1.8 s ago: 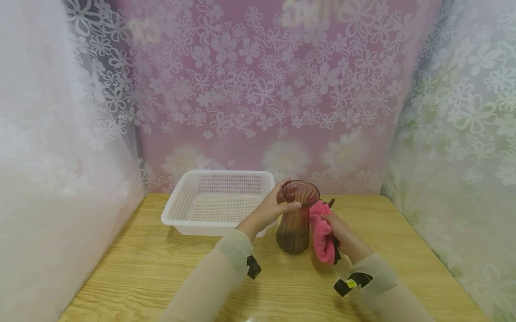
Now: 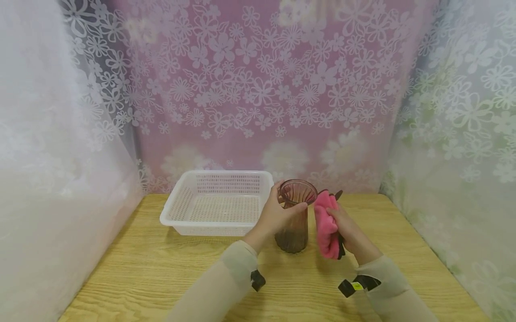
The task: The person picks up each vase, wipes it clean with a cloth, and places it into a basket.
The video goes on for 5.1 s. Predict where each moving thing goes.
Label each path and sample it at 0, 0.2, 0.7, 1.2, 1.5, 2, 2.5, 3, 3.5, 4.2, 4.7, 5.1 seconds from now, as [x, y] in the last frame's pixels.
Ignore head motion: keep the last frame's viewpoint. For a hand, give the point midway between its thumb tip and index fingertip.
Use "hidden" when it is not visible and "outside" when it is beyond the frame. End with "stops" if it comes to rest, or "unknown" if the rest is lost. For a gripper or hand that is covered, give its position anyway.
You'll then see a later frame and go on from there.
pink cloth with dark trim: [327, 225] [328, 225] [329, 219] [331, 209] [331, 204] [320, 203] [317, 203] [317, 203] [314, 205] [312, 211] [310, 215] [309, 218]
right hand: [332, 204] [332, 203] [336, 197] [342, 191] [343, 192] [332, 193] [325, 195] [324, 196] [321, 197] [319, 197] [318, 199] [317, 202]

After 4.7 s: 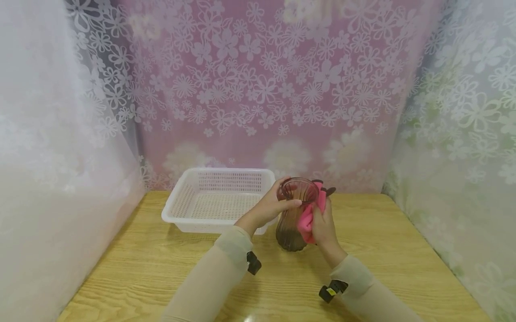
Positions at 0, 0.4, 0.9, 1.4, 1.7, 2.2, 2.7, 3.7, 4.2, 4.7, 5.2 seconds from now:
pink cloth with dark trim: [312, 214] [312, 217] [312, 220] [312, 224] [311, 226] [313, 228] [313, 232] [315, 236] [317, 236] [321, 231] [328, 223]
right hand: [320, 198] [319, 201] [319, 201] [318, 204] [318, 205] [318, 208] [316, 212] [315, 218] [316, 219] [322, 210] [332, 201]

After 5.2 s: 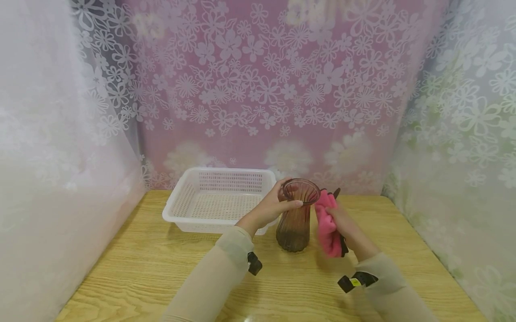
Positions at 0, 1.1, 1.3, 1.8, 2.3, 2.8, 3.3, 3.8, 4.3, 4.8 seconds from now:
pink cloth with dark trim: [328, 224] [333, 202] [331, 201] [324, 202] [321, 203] [319, 205] [317, 208] [314, 213] [313, 217] [313, 222]
right hand: [332, 202] [345, 187] [343, 188] [337, 193] [331, 195] [329, 195] [327, 196] [325, 198] stops

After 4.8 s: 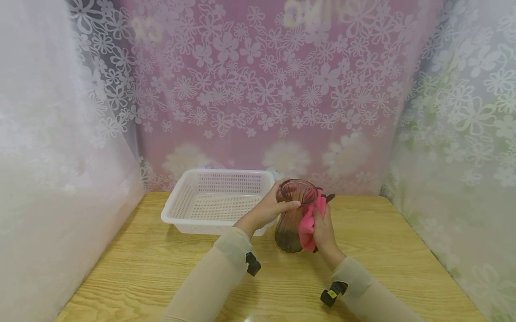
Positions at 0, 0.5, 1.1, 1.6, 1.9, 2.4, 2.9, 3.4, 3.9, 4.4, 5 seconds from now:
pink cloth with dark trim: [311, 222] [311, 227] [311, 231] [312, 234] [312, 235] [313, 236] [319, 233] [325, 221] [330, 214] [331, 206] [326, 202]
right hand: [322, 202] [322, 205] [321, 209] [317, 212] [317, 213] [315, 214] [322, 213] [331, 200] [334, 196] [338, 187] [338, 188]

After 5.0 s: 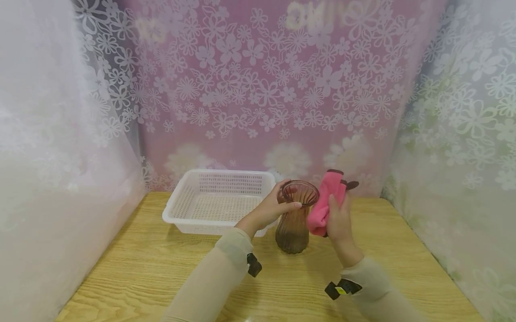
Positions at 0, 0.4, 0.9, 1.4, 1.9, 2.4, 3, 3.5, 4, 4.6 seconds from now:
pink cloth with dark trim: [327, 203] [322, 203] [320, 204] [318, 206] [315, 210] [313, 215] [313, 219] [312, 224] [312, 228] [313, 233]
right hand: [339, 189] [334, 192] [331, 193] [329, 195] [327, 196] [324, 199] [324, 201] [325, 203] [324, 207] [319, 212]

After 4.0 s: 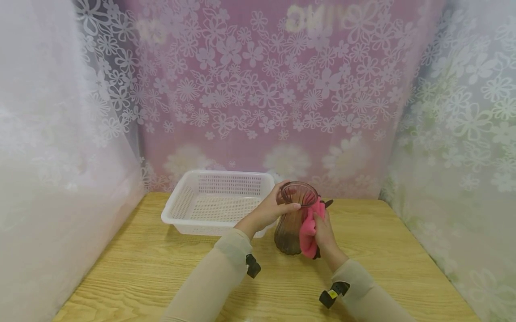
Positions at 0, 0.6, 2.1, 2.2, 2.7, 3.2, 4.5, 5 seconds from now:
pink cloth with dark trim: [310, 229] [311, 234] [316, 238] [316, 238] [318, 236] [319, 233] [320, 229] [322, 227]
right hand: [323, 208] [318, 213] [317, 223] [318, 223] [321, 221] [322, 216] [324, 211] [326, 210]

